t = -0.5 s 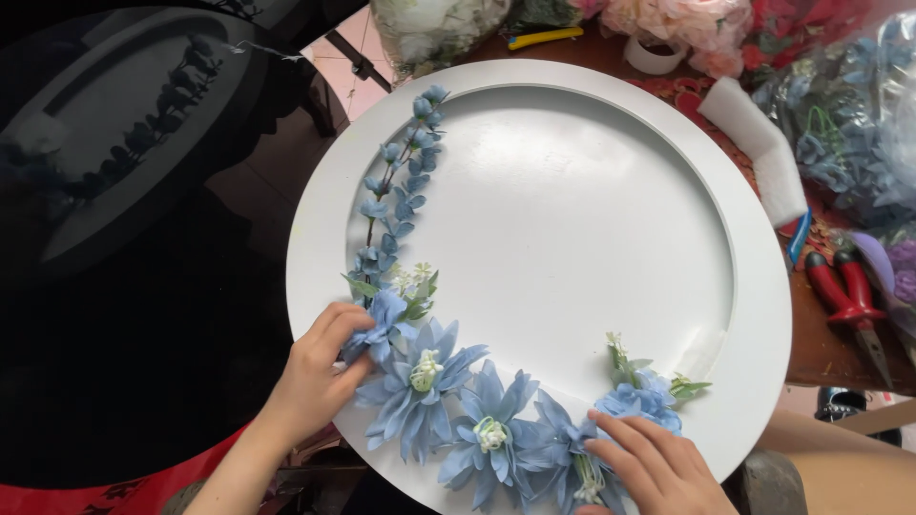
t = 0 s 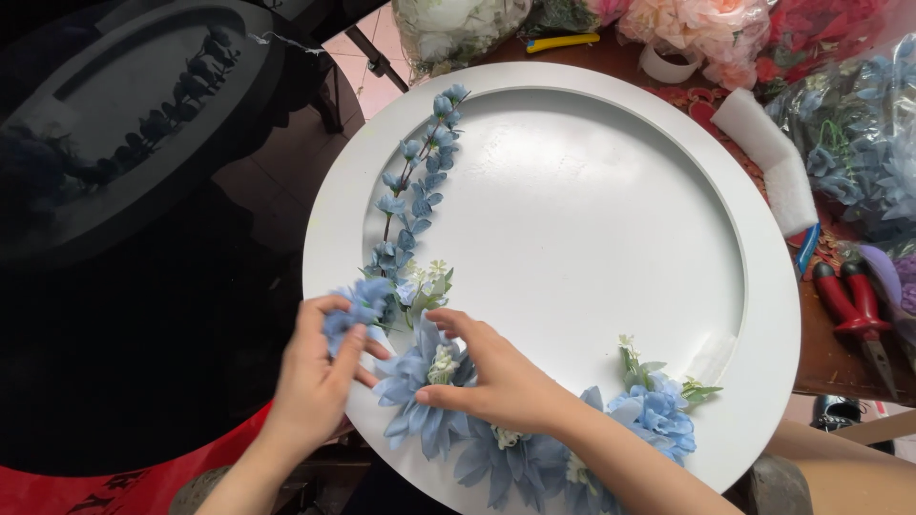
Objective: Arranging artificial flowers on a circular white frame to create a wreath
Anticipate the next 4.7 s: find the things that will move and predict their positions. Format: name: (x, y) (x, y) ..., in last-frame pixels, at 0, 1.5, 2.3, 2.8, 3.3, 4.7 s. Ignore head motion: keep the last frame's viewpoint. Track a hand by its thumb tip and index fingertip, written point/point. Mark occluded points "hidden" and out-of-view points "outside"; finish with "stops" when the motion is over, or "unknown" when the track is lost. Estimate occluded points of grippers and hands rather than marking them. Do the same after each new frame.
small ruffled blue flower: (356, 310) (397, 326) (390, 331) (390, 331) (390, 331) (390, 318)
left hand: (361, 331)/(353, 313) (392, 347)/(391, 335) (445, 396)/(452, 371) (457, 406)/(463, 396) (409, 378)/(419, 361) (372, 321)/(375, 310)
right hand: (423, 400)/(428, 319) (434, 405)/(437, 345) (591, 501)/(599, 437) (642, 500)/(634, 477) (631, 500)/(630, 487) (711, 407)/(702, 385)

